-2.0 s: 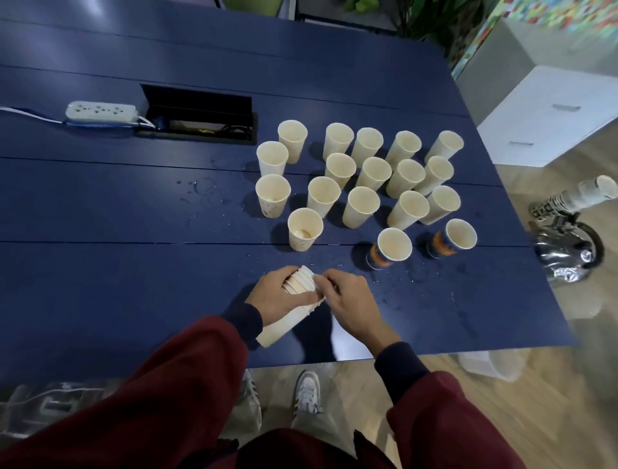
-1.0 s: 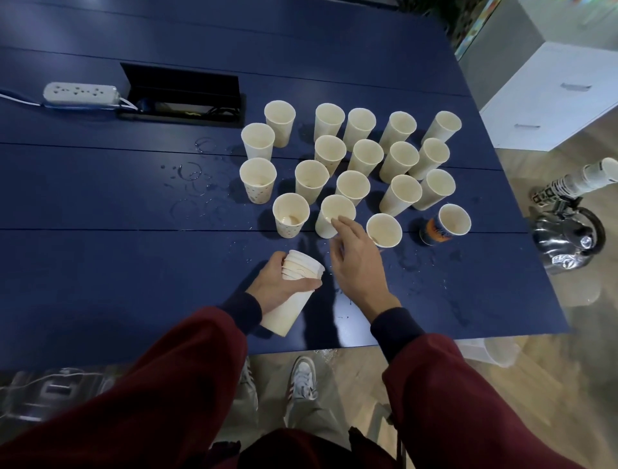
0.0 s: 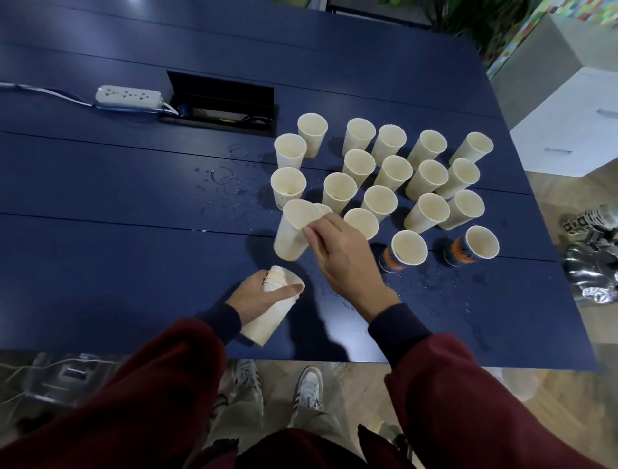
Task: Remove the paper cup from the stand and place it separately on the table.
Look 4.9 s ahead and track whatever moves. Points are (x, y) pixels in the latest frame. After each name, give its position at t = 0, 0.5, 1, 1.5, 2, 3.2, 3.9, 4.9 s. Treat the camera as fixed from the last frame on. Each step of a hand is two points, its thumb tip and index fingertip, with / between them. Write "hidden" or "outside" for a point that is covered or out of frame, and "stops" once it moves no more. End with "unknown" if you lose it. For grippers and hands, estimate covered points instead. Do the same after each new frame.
stack of white paper cups: (272, 306) (264, 292) (343, 302) (416, 313) (421, 317) (529, 287) (538, 279) (544, 286)
white paper cup: (295, 229) (282, 214) stops
white paper cup: hidden hidden hidden (446, 286) (443, 254) stops
left hand: (302, 287)/(287, 285) (292, 286)/(280, 271) (366, 313)/(360, 291) (442, 320)/(431, 300) (447, 316)/(431, 297) (545, 285)/(535, 276) (554, 275)/(537, 265) (580, 293)/(541, 278)
right hand: (309, 228)/(312, 235) (286, 239)/(279, 225) (371, 284)/(375, 300) (483, 282)/(483, 294) (461, 280)/(458, 260) (528, 216)/(518, 212) (552, 255)/(561, 272) (555, 268)/(560, 283)

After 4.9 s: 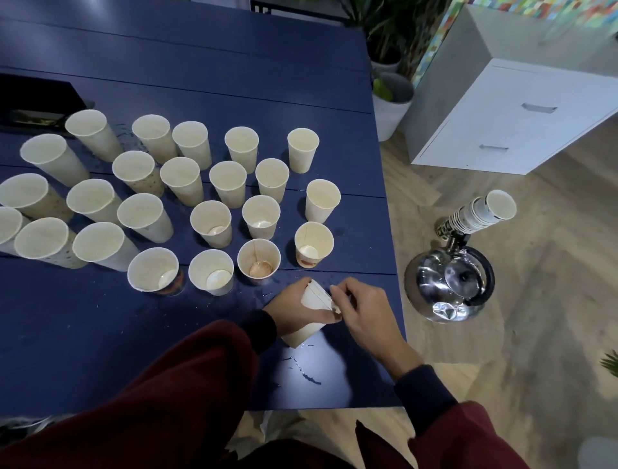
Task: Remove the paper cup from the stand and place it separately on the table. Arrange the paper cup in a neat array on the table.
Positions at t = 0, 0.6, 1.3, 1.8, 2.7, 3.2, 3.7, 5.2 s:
stack of white paper cups: (309, 312) (315, 311) (311, 292) (312, 285) stops
stack of patterned paper cups: (476, 214) (476, 214) (476, 214) (476, 214) (476, 214) (482, 213) (506, 205) (267, 221)
left hand: (346, 320)/(325, 300) (338, 324)/(334, 308) (325, 305)/(308, 272) (344, 284)/(325, 253) (458, 227)/(452, 211) (475, 233)/(484, 216) (534, 221)/(515, 194) (299, 204)/(287, 163)
right hand: (333, 288)/(338, 306) (336, 286)/(340, 304) (352, 267)/(353, 254) (369, 270)/(371, 256) (486, 234)/(506, 224) (484, 209)/(491, 208) (545, 186)/(519, 190) (359, 133)/(350, 142)

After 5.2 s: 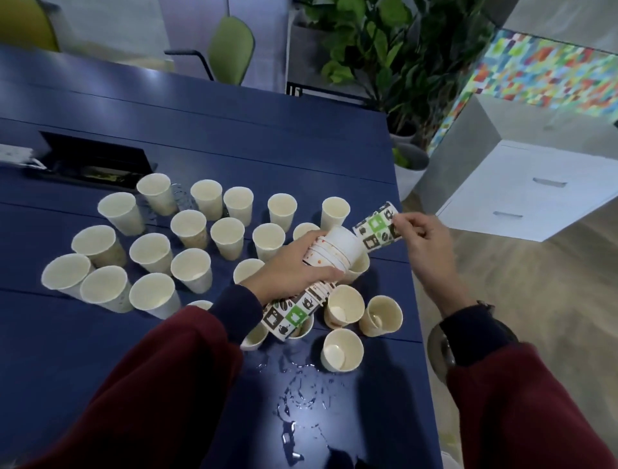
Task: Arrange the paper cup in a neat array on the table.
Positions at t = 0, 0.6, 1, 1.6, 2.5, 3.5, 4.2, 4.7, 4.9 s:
stack of patterned paper cups: (309, 285) (321, 267) (329, 266) (317, 255) (260, 251) (173, 210) (164, 220) (149, 276) (110, 318)
green and brown patterned paper cup: (378, 228) (381, 255) stops
green and brown patterned paper cup: hidden hidden hidden hidden hidden (265, 171) (264, 186) stops
dotted paper cup: hidden hidden hidden hidden hidden hidden hidden (195, 226) (187, 254)
left hand: (343, 275)/(332, 236) (351, 252)/(339, 228) (360, 252)/(352, 230) (348, 226)/(329, 224) (292, 224)/(288, 223) (191, 174)/(192, 182) (188, 191)/(189, 193) (180, 256)/(171, 238) (146, 284)/(124, 268)
right hand: (397, 215)/(389, 222) (391, 259)/(390, 265) (373, 219)/(370, 236) (380, 217)/(379, 224) (286, 201)/(291, 221) (257, 174)/(260, 176) (194, 171)/(194, 188) (211, 211)/(209, 226) (199, 255)/(198, 266)

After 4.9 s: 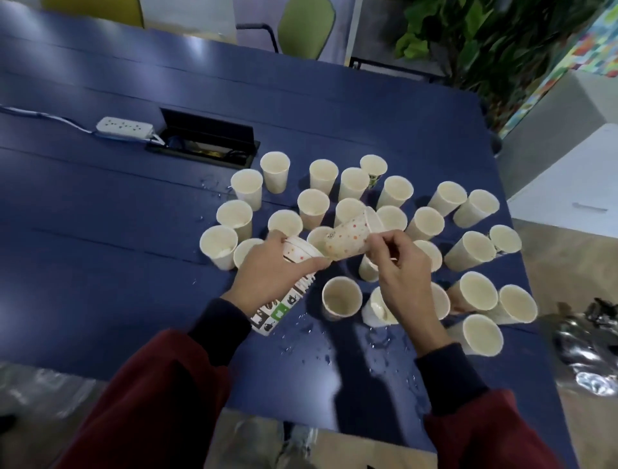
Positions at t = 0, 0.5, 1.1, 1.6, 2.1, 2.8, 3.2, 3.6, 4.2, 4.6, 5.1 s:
stack of patterned paper cups: (285, 288) (236, 310) (183, 317) (143, 323) (142, 308) (160, 235) (140, 204) (137, 199) (145, 199) (139, 228) (132, 224)
dotted paper cup: (352, 234) (297, 310) stops
white paper cup: hidden hidden hidden (226, 272) (225, 300) stops
dotted paper cup: hidden hidden hidden hidden hidden hidden (198, 172) (213, 157) (229, 171) stops
green and brown patterned paper cup: hidden hidden hidden hidden hidden hidden hidden hidden hidden (197, 183) (201, 199)
left hand: (326, 260)/(295, 244) (272, 267)/(260, 265) (219, 278)/(230, 290) (173, 324)/(177, 296) (168, 299)/(167, 281) (188, 227)/(178, 219) (162, 189)/(166, 191) (157, 186)/(160, 191) (164, 187)/(166, 188) (161, 221)/(156, 206) (152, 214)/(147, 214)
right hand: (375, 236)/(370, 247) (298, 331)/(296, 331) (233, 286)/(230, 288) (227, 274)/(232, 291) (217, 307)/(221, 303) (195, 180)/(198, 197) (173, 160)/(184, 176) (192, 127)/(194, 143) (191, 159)/(198, 160) (180, 172)/(188, 186) (180, 195)/(187, 190)

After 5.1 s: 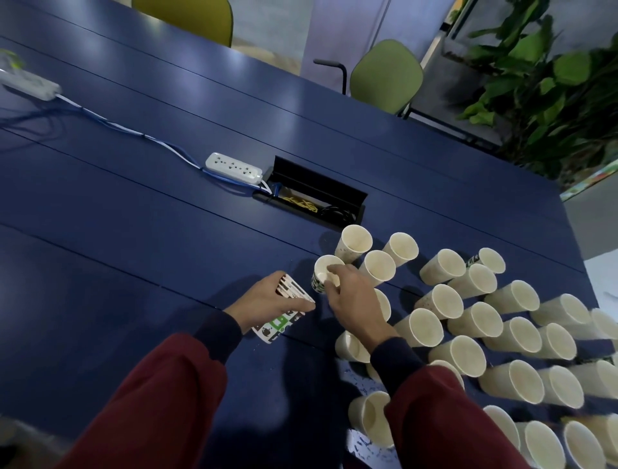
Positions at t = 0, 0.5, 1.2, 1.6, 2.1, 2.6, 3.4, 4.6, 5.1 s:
stack of patterned paper cups: (282, 309) (289, 319) (277, 305) (306, 313) (313, 400) (282, 358) (273, 373) (273, 373) (280, 370)
green and brown patterned paper cup: hidden (314, 296) (314, 313) (317, 314) stops
green and brown patterned paper cup: hidden hidden hidden hidden (367, 385) (344, 401) (365, 441) (341, 417) (341, 417)
green and brown patterned paper cup: hidden hidden hidden hidden hidden hidden (455, 440) outside outside
left hand: (315, 308)/(293, 297) (319, 324)/(308, 305) (303, 307)/(279, 287) (324, 331)/(321, 300) (346, 423)/(329, 384) (307, 383)/(279, 333) outside/(363, 413) (290, 417)/(258, 392) (271, 390)/(274, 357)
right hand: (328, 279)/(329, 270) (327, 279)/(331, 300) (320, 304)/(319, 302) (325, 309)/(323, 324) (399, 375)/(387, 391) (372, 392)/(366, 406) outside (404, 466)/(405, 456) (271, 404)/(274, 384)

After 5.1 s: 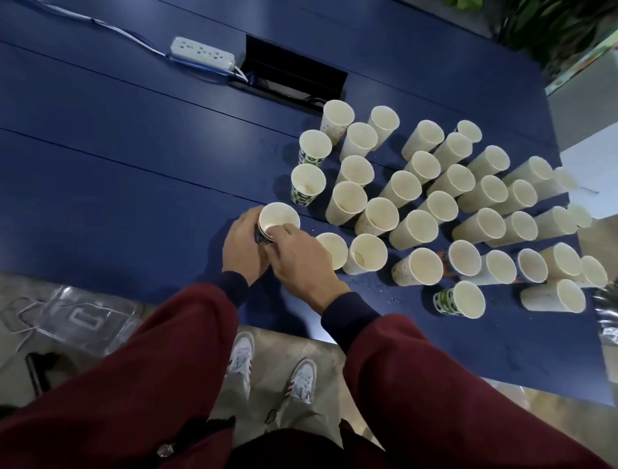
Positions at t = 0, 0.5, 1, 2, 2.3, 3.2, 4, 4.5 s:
stack of patterned paper cups: (276, 223) (261, 223) (250, 201) (247, 203) (247, 203) hidden hidden hidden
green and brown patterned paper cup: hidden (276, 208) (303, 208) (305, 216) hidden hidden hidden hidden
left hand: (270, 239)/(269, 214) (274, 228)/(266, 202) (265, 219)/(238, 193) (282, 241)/(285, 232) (321, 232)/(321, 216) outside outside outside
right hand: (271, 241)/(272, 231) (268, 213)/(276, 221) (302, 227)/(306, 233) (386, 243)/(382, 235) (422, 254)/(414, 247) outside outside outside

